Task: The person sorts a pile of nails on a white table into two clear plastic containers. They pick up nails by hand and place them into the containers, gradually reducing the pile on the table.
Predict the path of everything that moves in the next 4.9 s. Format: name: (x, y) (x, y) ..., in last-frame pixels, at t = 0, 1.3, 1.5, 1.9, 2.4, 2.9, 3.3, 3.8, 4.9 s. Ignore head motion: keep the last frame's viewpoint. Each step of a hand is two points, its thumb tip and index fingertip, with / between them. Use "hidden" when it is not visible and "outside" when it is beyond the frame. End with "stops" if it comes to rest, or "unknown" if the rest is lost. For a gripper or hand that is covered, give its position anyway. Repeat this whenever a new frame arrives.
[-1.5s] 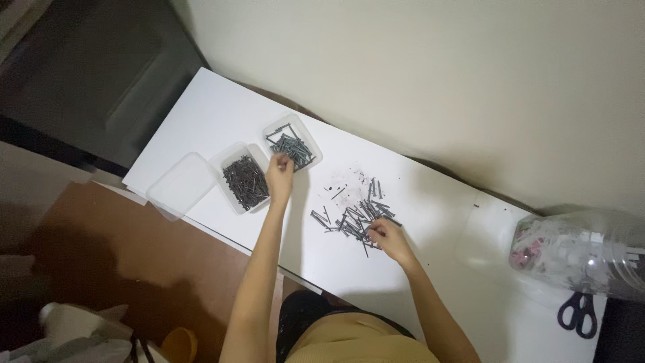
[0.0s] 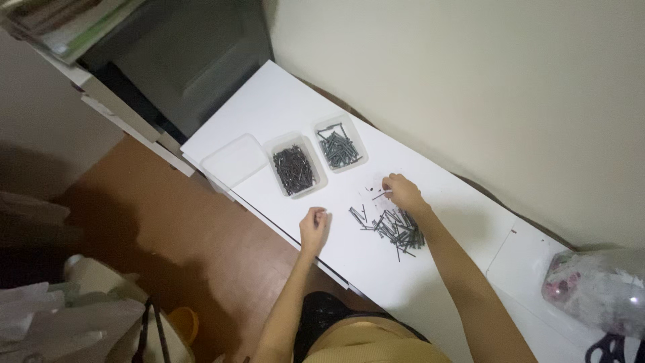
thin dark nail: (382, 195) (315, 149) hidden hidden hidden hidden hidden hidden hidden
thin dark nail: hidden hidden hidden hidden hidden (361, 207) (359, 206) (348, 189) hidden
right hand: (387, 197)/(387, 192) (314, 152)/(317, 148) (322, 160)/(327, 154) (398, 207)/(402, 206) (411, 222)/(413, 218) (362, 210)/(366, 211) (360, 205)/(363, 204) (349, 181)/(352, 181) (349, 216)/(358, 209)

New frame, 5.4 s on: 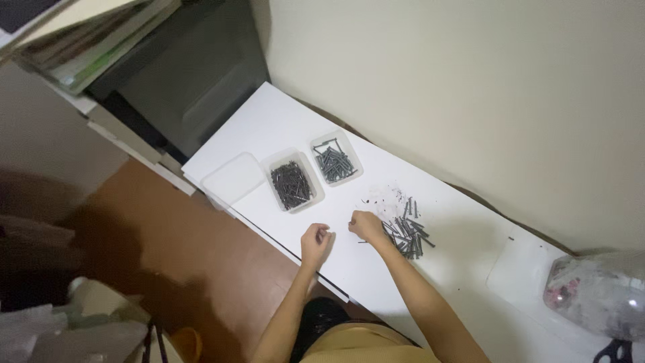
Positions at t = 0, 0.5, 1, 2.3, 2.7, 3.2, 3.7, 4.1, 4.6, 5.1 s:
thick grey nail: (352, 223) (357, 200) (348, 170) hidden hidden hidden hidden hidden hidden hidden
small bunch of grey nails: hidden hidden hidden (411, 206) (408, 208) (401, 213) (334, 149) (328, 143) (334, 142) hidden
left hand: (329, 233)/(326, 228) (337, 222)/(331, 221) (335, 221)/(328, 222) (413, 230)/(416, 223) (408, 231)/(410, 223) (400, 221)/(399, 214) (338, 151)/(336, 147) (330, 147)/(330, 142) (338, 147)/(336, 142) (417, 223)/(420, 222)
right hand: (350, 225)/(354, 222) (362, 199)/(362, 200) (356, 169)/(360, 165) (446, 288)/(457, 286) stops

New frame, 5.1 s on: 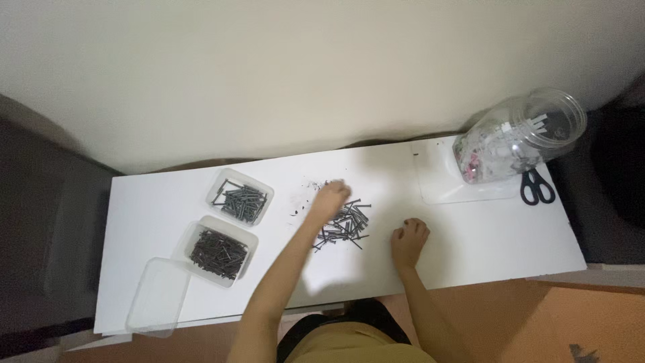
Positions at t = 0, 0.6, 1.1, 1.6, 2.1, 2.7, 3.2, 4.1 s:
thick grey nail: hidden hidden (365, 202) (278, 193) (221, 196) hidden hidden hidden
thick grey nail: hidden hidden hidden hidden hidden hidden (331, 203) (314, 208)
left hand: (345, 196)/(347, 193) (363, 209)/(361, 196) (367, 205)/(371, 198) (281, 195)/(280, 191) (242, 195)/(229, 187) (333, 220)/(337, 215) (328, 217)/(332, 208) (314, 216)/(313, 210)

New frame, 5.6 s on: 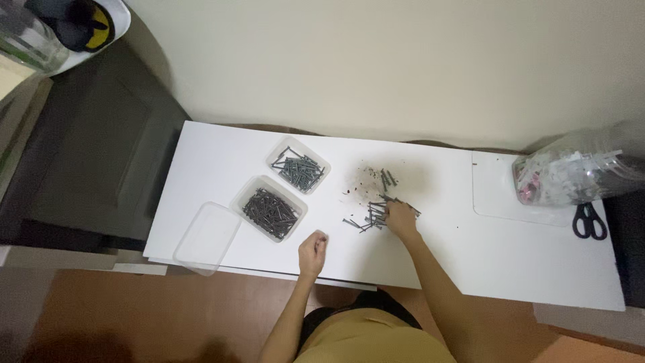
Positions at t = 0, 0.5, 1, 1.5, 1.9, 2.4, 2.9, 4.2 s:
thin dark nail: (387, 207) (369, 202) (365, 201) (276, 183) hidden hidden hidden hidden
thin dark nail: hidden hidden hidden hidden hidden hidden (372, 202) (288, 185)
right hand: (385, 215)/(387, 212) (368, 207)/(373, 203) (363, 204)/(370, 202) (277, 191)/(279, 184) (295, 196)/(297, 190) (404, 199)/(405, 196) (371, 208)/(373, 201) (286, 180)/(287, 177)

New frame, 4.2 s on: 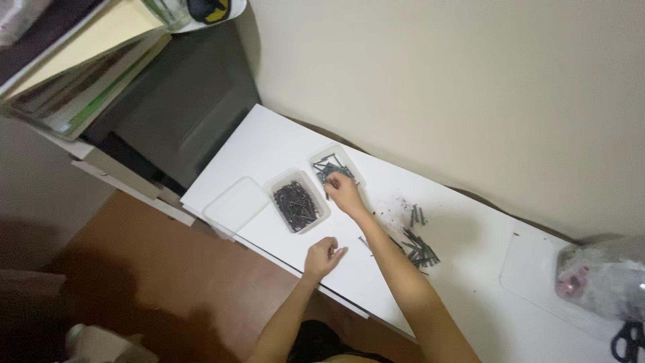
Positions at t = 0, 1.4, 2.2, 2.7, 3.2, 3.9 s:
thin dark nail: hidden (391, 249) (314, 201) hidden hidden hidden
thin dark nail: hidden hidden hidden hidden (398, 237) (382, 229)
right hand: (327, 185)/(328, 184) (389, 254)/(399, 257) (314, 204)/(322, 207) (406, 238)/(408, 234) (394, 243)/(400, 241) (384, 232)/(387, 229)

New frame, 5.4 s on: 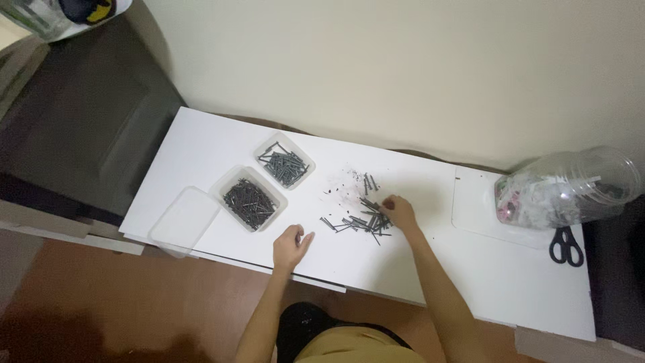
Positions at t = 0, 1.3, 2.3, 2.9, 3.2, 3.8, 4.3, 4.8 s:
thin dark nail: hidden hidden hidden hidden (369, 204) (367, 202) (306, 189) hidden
right hand: (379, 208)/(383, 203) (376, 174)/(374, 172) (370, 212)/(370, 207) (372, 210)/(371, 203) (374, 210)/(372, 205) (369, 211)/(372, 205) (307, 194)/(308, 188) (314, 197)/(314, 194)

